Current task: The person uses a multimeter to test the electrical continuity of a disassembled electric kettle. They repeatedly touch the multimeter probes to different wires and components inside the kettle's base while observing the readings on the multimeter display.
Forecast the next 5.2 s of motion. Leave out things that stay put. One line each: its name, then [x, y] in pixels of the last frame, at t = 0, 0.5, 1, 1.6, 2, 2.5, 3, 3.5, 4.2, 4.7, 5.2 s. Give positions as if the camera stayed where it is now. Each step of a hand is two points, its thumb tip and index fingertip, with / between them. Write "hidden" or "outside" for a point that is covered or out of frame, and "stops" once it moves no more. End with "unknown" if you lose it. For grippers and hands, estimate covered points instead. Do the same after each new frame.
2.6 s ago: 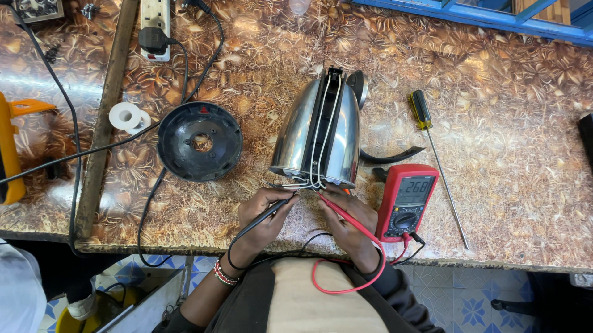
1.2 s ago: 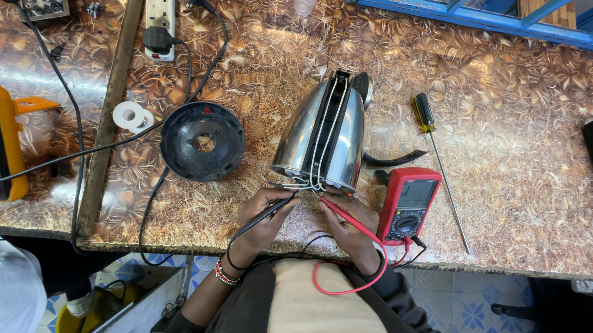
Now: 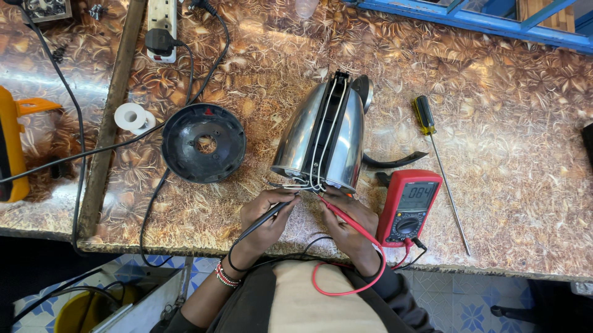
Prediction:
red multimeter probe: [344, 216] [343, 215] [343, 214] [343, 216] [343, 216] [343, 215] [344, 215] [344, 216] [344, 215] [343, 214] [378, 241]
right hand: [321, 203]/[322, 202] [321, 203]/[324, 200] [319, 204]/[323, 201] [320, 203]/[323, 201] [319, 203]/[322, 201] [321, 203]/[323, 200] [321, 203]/[324, 199] [320, 203]/[323, 199] [322, 203]/[325, 200] [321, 203]/[325, 198] [354, 219]/[351, 216]

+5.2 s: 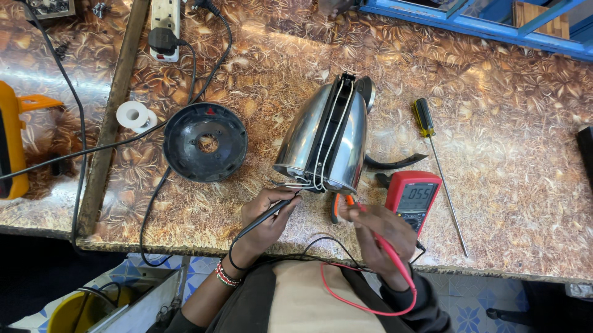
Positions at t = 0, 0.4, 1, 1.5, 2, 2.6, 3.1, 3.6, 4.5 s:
red multimeter probe: [381, 240] [426, 183] [370, 111] [369, 117] [388, 224] [392, 211] [350, 211] stops
right hand: [358, 219]/[354, 216] [408, 155]/[393, 147] [352, 116]/[350, 73] [352, 121]/[347, 80] [374, 216]/[353, 196] [380, 199]/[367, 185] [327, 205]/[331, 193] [324, 205]/[328, 197] [323, 199]/[329, 194]

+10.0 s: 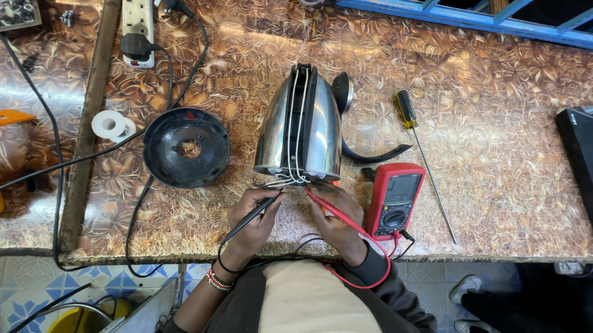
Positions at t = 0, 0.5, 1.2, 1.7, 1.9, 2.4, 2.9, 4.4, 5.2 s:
red multimeter probe: [332, 209] [331, 210] [333, 211] [394, 165] [349, 105] [329, 92] [334, 93] [334, 92] [337, 89]
right hand: [307, 198]/[310, 194] [309, 197]/[310, 193] [309, 200]/[312, 197] [377, 134]/[357, 120] [325, 97]/[325, 64] [306, 84]/[299, 58] [312, 79]/[309, 58] [318, 80]/[317, 61] [317, 80]/[319, 62]

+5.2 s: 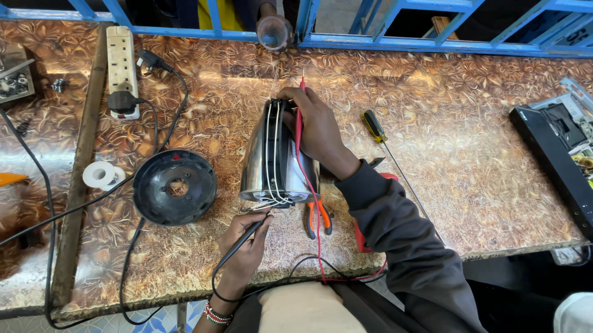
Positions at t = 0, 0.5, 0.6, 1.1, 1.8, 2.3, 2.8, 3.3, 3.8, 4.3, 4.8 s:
red multimeter probe: [299, 116] [300, 118] [299, 118] [300, 120] [305, 123] [330, 237] [317, 229] [311, 228] stops
right hand: [281, 110]/[280, 95] [285, 111]/[276, 94] [283, 110]/[275, 96] [281, 112]/[277, 97] [289, 123]/[285, 92] [320, 230]/[304, 214] [293, 224]/[297, 215] [287, 220]/[292, 218] stops

